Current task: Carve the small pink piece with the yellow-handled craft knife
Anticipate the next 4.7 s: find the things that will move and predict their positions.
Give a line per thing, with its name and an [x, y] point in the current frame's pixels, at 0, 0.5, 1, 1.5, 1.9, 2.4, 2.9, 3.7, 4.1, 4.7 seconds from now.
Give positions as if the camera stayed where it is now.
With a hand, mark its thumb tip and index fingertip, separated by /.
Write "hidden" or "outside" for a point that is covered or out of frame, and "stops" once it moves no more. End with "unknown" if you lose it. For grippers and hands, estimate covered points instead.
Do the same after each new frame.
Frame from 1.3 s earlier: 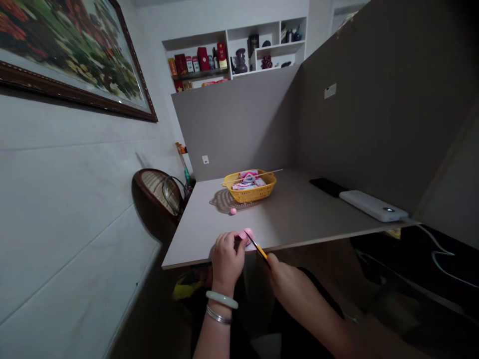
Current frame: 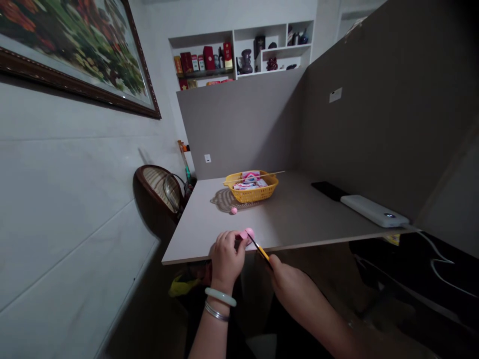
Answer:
yellow-handled craft knife: [261, 250] [261, 249] [257, 245] [252, 241] [253, 241] [252, 241] [258, 245] [262, 250] [253, 240] [259, 246]

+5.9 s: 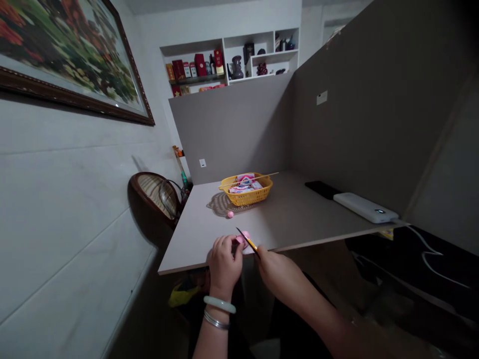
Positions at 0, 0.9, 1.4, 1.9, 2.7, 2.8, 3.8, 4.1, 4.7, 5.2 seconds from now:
yellow-handled craft knife: [250, 243] [253, 246] [258, 253] [260, 253] [266, 262] [267, 263] [264, 259] [256, 252] [266, 260] [263, 257]
right hand: [262, 262]/[262, 266] [265, 264]/[264, 269] [268, 267]/[266, 272] [270, 268]/[269, 274] [278, 281]/[278, 289] [279, 281]/[279, 290] [276, 275]/[273, 283] [270, 271]/[269, 276] [275, 275]/[274, 282] [275, 273]/[272, 280]

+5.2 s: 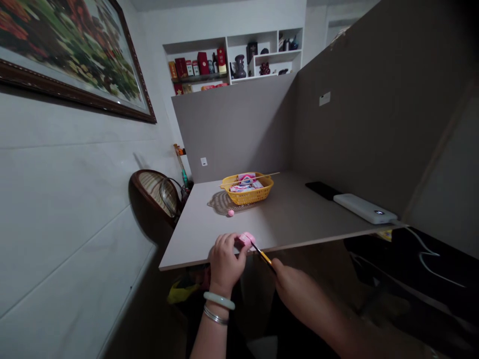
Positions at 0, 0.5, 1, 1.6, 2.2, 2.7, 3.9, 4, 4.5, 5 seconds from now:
yellow-handled craft knife: [263, 255] [258, 250] [256, 249] [266, 258] [266, 257] [257, 248] [263, 255] [259, 250] [253, 245] [252, 244]
right hand: [274, 271]/[271, 278] [270, 267]/[268, 272] [269, 266]/[267, 271] [276, 272]/[274, 279] [275, 272]/[274, 280] [270, 266]/[269, 271] [273, 269]/[272, 275] [269, 266]/[268, 270] [265, 262]/[264, 267] [265, 263]/[263, 267]

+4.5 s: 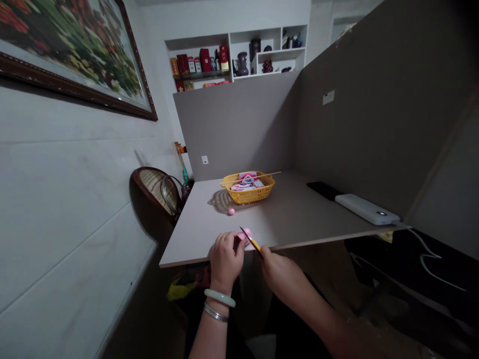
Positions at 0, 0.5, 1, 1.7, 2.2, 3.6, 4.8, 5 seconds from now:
yellow-handled craft knife: [254, 243] [253, 243] [257, 247] [254, 244] [252, 241] [261, 250] [255, 243] [262, 251]

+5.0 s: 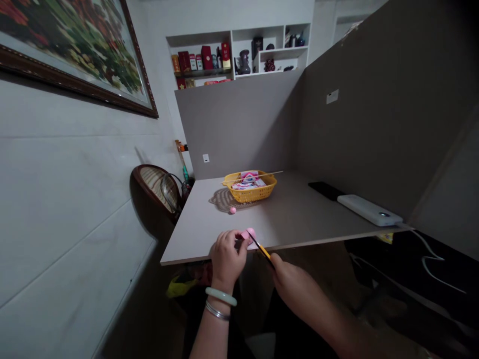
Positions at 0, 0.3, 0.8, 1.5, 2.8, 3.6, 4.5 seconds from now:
yellow-handled craft knife: [262, 249] [254, 239] [263, 250] [255, 241] stops
right hand: [271, 264]/[270, 270] [263, 256]/[263, 261] [274, 269]/[273, 276] [267, 260]/[266, 265] [266, 260]/[264, 264] stops

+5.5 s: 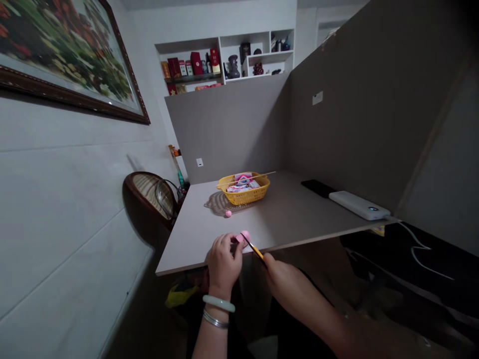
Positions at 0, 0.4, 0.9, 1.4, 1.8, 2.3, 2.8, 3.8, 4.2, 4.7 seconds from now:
right hand: [264, 265]/[264, 272] [262, 263]/[261, 269] [263, 265]/[261, 270] [266, 269]/[264, 276] [266, 269]/[265, 276] [268, 270]/[266, 276] [269, 272]/[268, 279] [267, 270]/[265, 276] [266, 269]/[265, 275] [270, 275]/[268, 282]

